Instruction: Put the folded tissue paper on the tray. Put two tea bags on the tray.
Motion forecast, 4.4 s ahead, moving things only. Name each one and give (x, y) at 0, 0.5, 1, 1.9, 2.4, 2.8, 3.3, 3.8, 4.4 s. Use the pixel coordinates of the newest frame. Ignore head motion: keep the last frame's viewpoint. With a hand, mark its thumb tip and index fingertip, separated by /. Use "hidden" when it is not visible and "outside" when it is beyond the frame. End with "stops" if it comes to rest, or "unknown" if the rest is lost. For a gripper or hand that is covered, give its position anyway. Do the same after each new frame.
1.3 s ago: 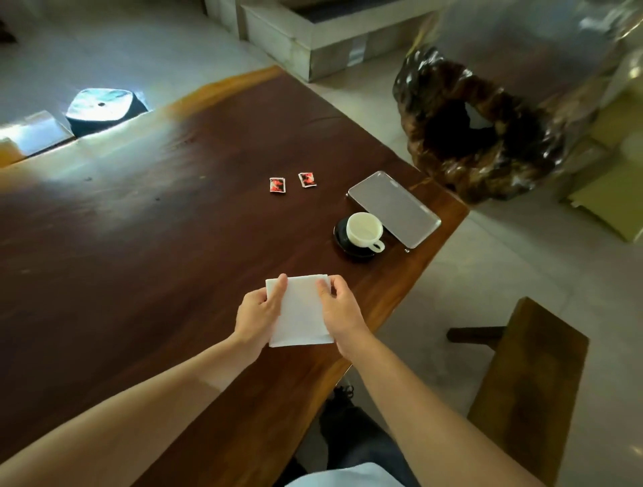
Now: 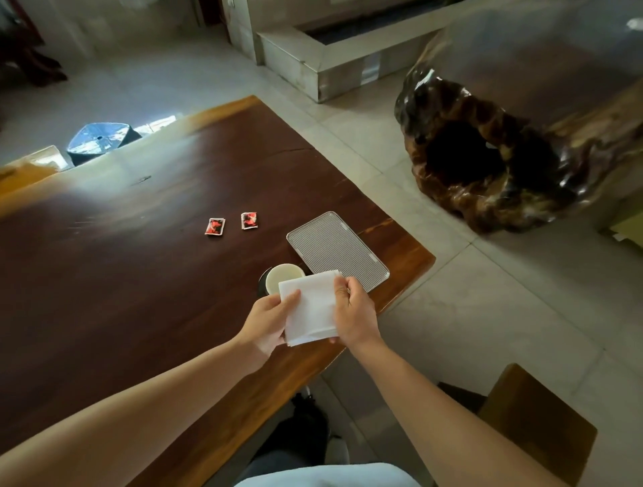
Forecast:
folded white tissue paper: (310, 307) (307, 242) (316, 226) (319, 231) stops
red and black tea bag: (215, 227) (215, 227) (215, 227) (215, 227) (215, 227) (215, 227) (215, 226) (220, 234) (250, 234)
red and black tea bag: (249, 220) (249, 220) (249, 220) (249, 220) (249, 220) (249, 220) (249, 219) (250, 224) (268, 218)
left hand: (296, 291)/(305, 299) (301, 252)/(303, 252) (315, 235)/(316, 238) (324, 243)/(310, 241) (322, 250)/(305, 244) (260, 232)/(256, 235) (214, 226)/(204, 228) (219, 233)/(209, 228) (247, 227)/(249, 227)
right hand: (340, 274)/(336, 286) (320, 237)/(321, 242) (331, 229)/(328, 227) (337, 237)/(331, 230) (341, 229)/(334, 221) (292, 207)/(287, 205) (248, 218)/(251, 212) (246, 223)/(249, 215) (269, 215)/(268, 213)

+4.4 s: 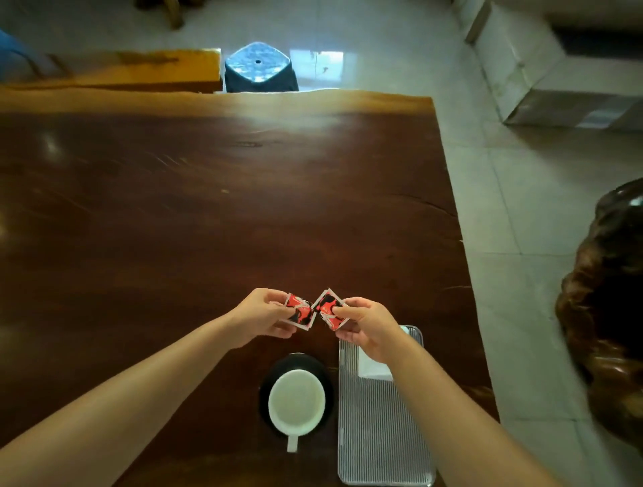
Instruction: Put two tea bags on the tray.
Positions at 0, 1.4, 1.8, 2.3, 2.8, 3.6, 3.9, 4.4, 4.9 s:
red and black tea bag: (298, 311) (397, 405) (398, 422) (398, 448) (398, 452) (361, 425) (370, 419) (369, 418) (373, 423)
red and black tea bag: (331, 309) (422, 429) (426, 443) (417, 456) (410, 448) (403, 422) (406, 420) (404, 422) (401, 426)
left hand: (296, 312)/(300, 309) (400, 435)/(402, 430) (428, 465)/(422, 443) (421, 461)/(409, 437) (421, 466)/(414, 462) (378, 448)/(366, 422) (376, 438)/(369, 395) (374, 444)/(370, 413) (379, 440)/(377, 409)
right hand: (332, 314)/(333, 307) (419, 458)/(412, 445) (421, 455)/(405, 455) (419, 462)/(413, 451) (419, 453)/(406, 448) (405, 427)/(408, 423) (407, 427)/(413, 416) (407, 434)/(401, 410) (408, 439)/(399, 414)

